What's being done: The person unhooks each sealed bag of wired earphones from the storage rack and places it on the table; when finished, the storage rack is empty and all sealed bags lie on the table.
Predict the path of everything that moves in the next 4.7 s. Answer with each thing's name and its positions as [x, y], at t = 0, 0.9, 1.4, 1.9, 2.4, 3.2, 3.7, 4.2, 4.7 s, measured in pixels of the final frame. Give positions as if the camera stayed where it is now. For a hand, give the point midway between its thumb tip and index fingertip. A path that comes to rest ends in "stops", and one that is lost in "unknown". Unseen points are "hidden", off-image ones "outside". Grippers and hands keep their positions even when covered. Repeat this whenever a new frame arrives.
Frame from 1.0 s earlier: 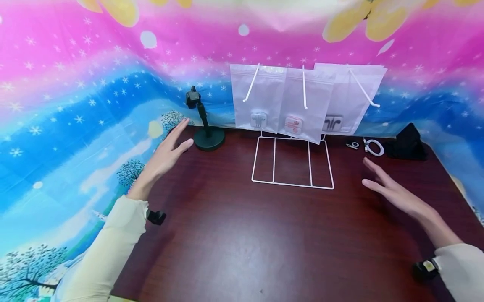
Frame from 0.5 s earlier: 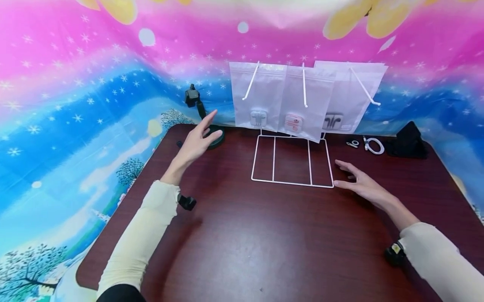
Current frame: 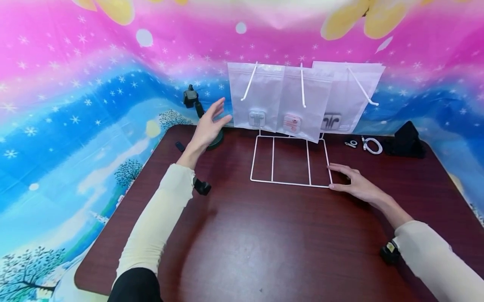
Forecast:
sealed bag of light blue earphones: [256, 96] [256, 97] [254, 97] [252, 108] [249, 119] [242, 134] [227, 158] [216, 163] [218, 179]
left hand: [225, 107] [226, 72] [227, 73] [224, 82] [218, 93] [206, 104] [187, 124] [179, 135] [189, 145]

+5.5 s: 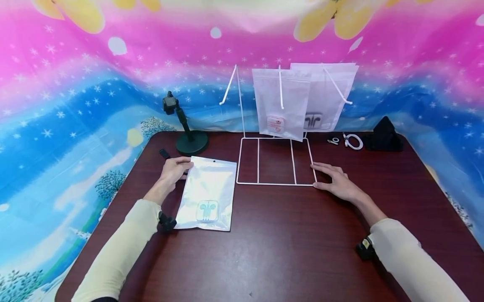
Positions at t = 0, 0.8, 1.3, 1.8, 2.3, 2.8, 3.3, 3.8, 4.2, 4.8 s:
sealed bag of pink earphones: [281, 103] [281, 103] [281, 103] [281, 103] [281, 103] [281, 103] [281, 103] [280, 104] [278, 107] [279, 124]
left hand: [189, 160] [189, 151] [214, 148] [233, 148] [245, 121] [245, 91] [248, 81] [252, 83] [251, 85] [249, 101]

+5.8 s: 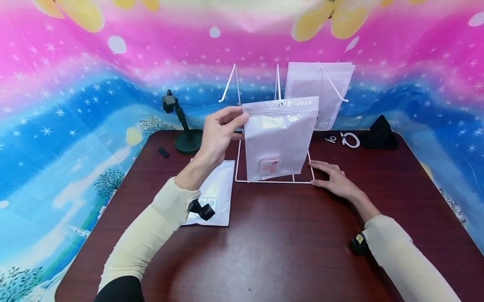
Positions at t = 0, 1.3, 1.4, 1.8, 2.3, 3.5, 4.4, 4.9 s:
sealed bag of pink earphones: [278, 140] [178, 163] [163, 163] [128, 179] [131, 190] [151, 194] stops
left hand: [243, 112] [134, 141] [118, 141] [79, 151] [98, 153] [132, 164] [148, 146] [203, 143]

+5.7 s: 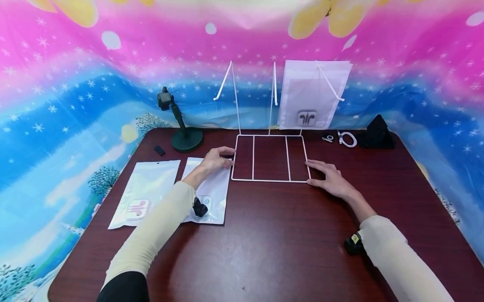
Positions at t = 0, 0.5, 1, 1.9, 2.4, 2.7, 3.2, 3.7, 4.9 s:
sealed bag of black earphones: [313, 96] [313, 96] [313, 96] [313, 96] [313, 97] [313, 101] [321, 119] [331, 131] [354, 173]
right hand: [302, 171] [302, 172] [302, 171] [341, 107] [339, 87] [338, 81] [347, 90] [360, 101] [384, 136]

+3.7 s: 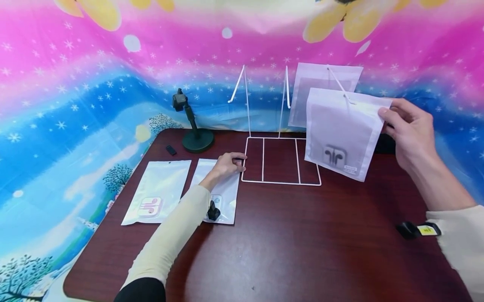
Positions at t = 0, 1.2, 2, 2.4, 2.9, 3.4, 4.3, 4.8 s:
sealed bag of black earphones: [344, 134] [366, 177] [363, 192] [361, 197] stops
right hand: [374, 106] [399, 140] unknown

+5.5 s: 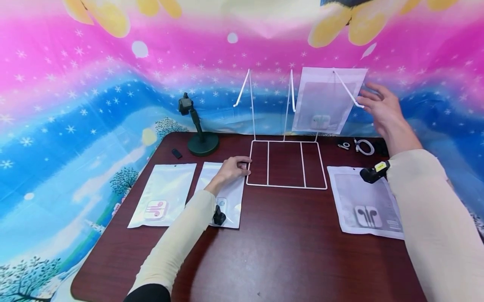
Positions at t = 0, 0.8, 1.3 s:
sealed bag of pale green earphones: [328, 102] [335, 110] [344, 124]
right hand: [358, 89] [355, 82] [369, 90]

